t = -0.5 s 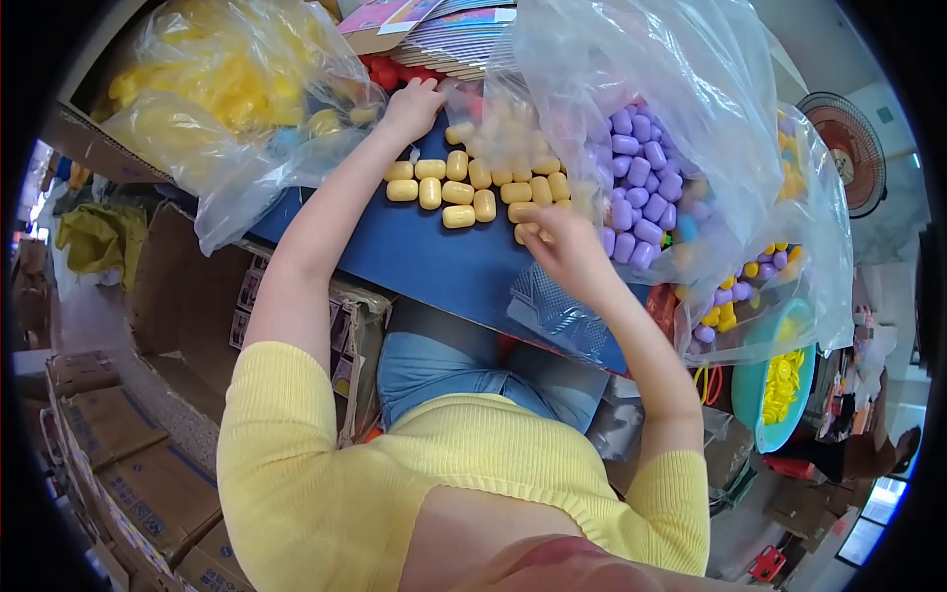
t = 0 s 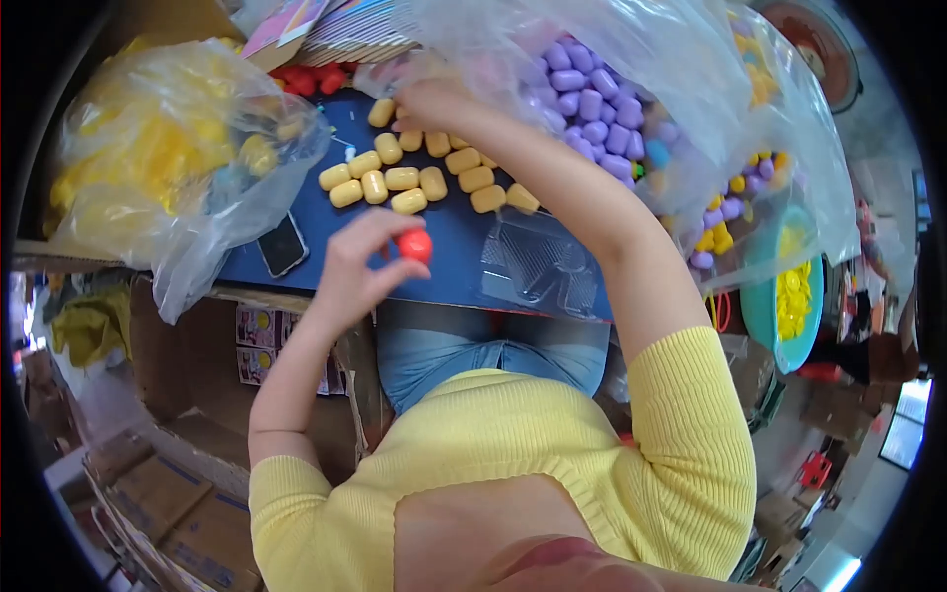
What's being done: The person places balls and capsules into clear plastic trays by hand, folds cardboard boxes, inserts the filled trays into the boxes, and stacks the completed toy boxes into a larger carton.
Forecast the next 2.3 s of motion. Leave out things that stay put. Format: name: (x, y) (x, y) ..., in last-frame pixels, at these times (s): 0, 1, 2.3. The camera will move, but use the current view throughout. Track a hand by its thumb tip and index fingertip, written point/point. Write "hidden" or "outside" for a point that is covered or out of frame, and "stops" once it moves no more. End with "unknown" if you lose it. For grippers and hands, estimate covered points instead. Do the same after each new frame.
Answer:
red ball: (416, 246) (528, 231) (503, 244)
yellow ball: hidden (540, 240) (525, 252)
left hand: (417, 251)/(411, 216) (534, 215)/(553, 182) (448, 264)/(435, 266)
right hand: (402, 124)/(410, 112) (556, 257)/(556, 225) (625, 292)/(630, 296)

